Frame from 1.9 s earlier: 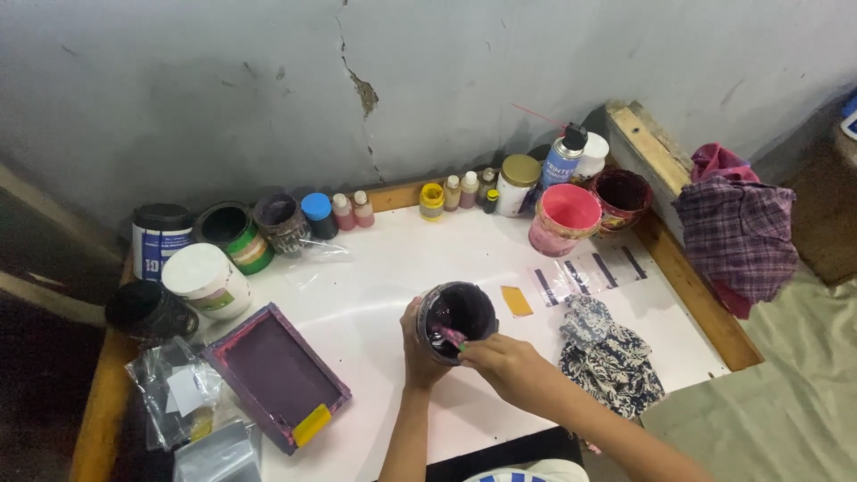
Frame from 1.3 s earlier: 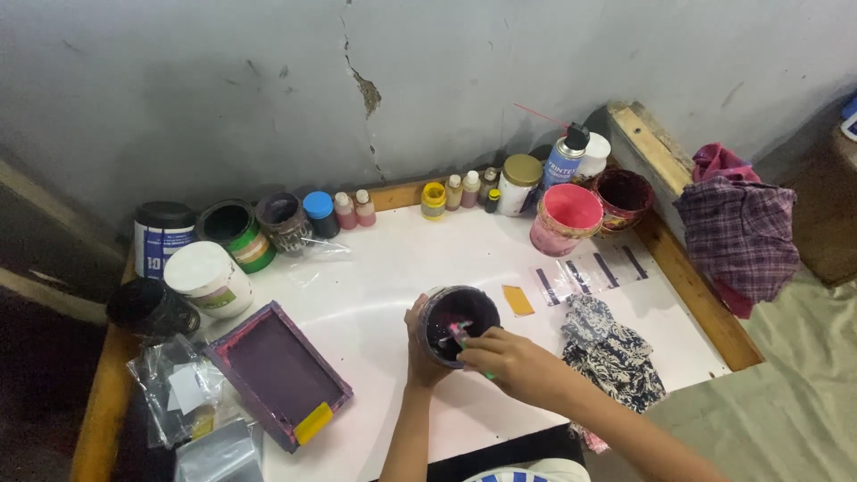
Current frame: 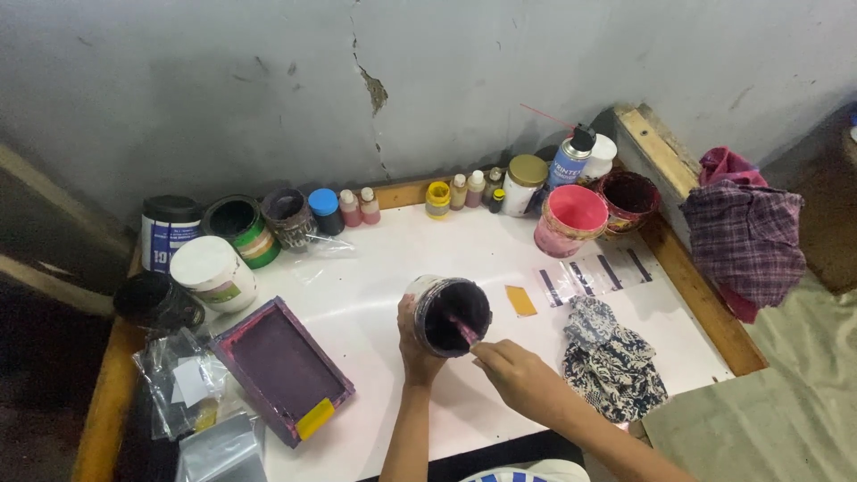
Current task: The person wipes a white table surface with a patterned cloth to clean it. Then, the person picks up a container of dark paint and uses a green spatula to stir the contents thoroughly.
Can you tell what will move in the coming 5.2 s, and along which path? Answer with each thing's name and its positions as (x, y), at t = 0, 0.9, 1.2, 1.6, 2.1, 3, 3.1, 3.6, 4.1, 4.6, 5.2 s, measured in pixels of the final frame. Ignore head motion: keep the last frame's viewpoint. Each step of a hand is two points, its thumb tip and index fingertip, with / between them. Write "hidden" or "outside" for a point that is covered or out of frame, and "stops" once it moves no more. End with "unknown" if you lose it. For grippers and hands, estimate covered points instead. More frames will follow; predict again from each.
white tub of dark paint: (450, 315) (453, 315) (449, 316) (449, 315) (454, 318) (463, 321) (464, 321) (463, 320) (464, 319) (461, 317) (470, 319)
green-handled spatula: (470, 336) (469, 341) (483, 328) (474, 334) (475, 325) (468, 339) (470, 343) (475, 332) (479, 332) (485, 338) (489, 348)
left hand: (462, 330)/(413, 304) (470, 334)/(419, 305) (465, 332)/(410, 303) (467, 335)/(410, 303) (468, 338)/(419, 303) (471, 336)/(426, 300) (475, 339)/(432, 301) (470, 332)/(429, 304) (474, 339)/(429, 306) (474, 338)/(427, 306) (470, 330)/(446, 307)
right hand: (477, 366)/(475, 349) (477, 351)/(470, 344) (491, 344)/(485, 328) (482, 350)/(475, 341) (484, 345)/(478, 336) (492, 372)/(469, 368) (495, 382)/(477, 376) (503, 366)/(480, 357) (511, 365)/(487, 354) (499, 368)/(491, 356) (495, 361)/(488, 347)

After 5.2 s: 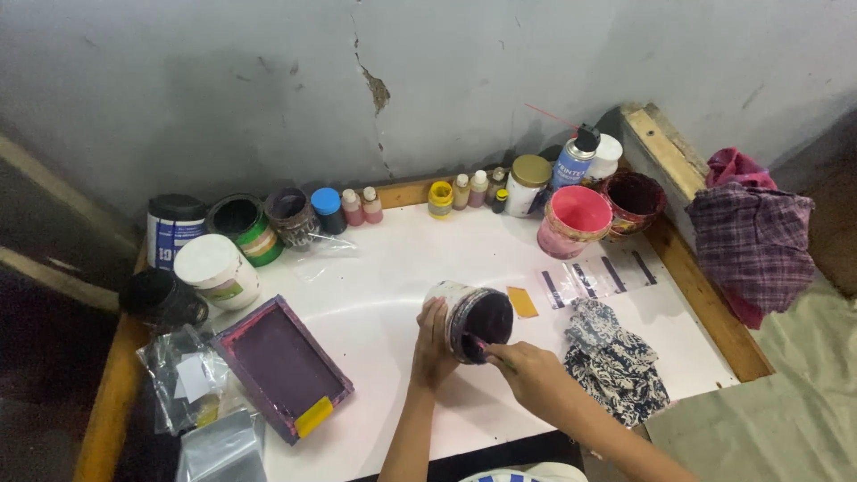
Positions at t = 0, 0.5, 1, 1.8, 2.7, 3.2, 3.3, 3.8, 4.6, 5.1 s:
white tub of dark paint: (470, 320) (470, 322) (460, 317) (449, 314) (442, 307) (447, 304) (446, 302) (444, 300) stops
green-handled spatula: (487, 349) (499, 332) (496, 320) (494, 326) (469, 333) (476, 330) (476, 329) (482, 327) (488, 323) (482, 325)
left hand: (470, 331)/(446, 308) (467, 330)/(448, 309) (467, 331)/(433, 304) (459, 324)/(415, 300) (460, 324)/(408, 302) (466, 322)/(417, 293) (468, 324)/(415, 293) stops
right hand: (493, 363)/(487, 349) (500, 341)/(496, 329) (506, 322)/(503, 314) (518, 319)/(508, 321) (498, 337)/(489, 336) (512, 343)/(499, 338) (512, 344)/(501, 340) (525, 346)/(514, 341) (522, 353)/(515, 342) (506, 363)/(504, 351)

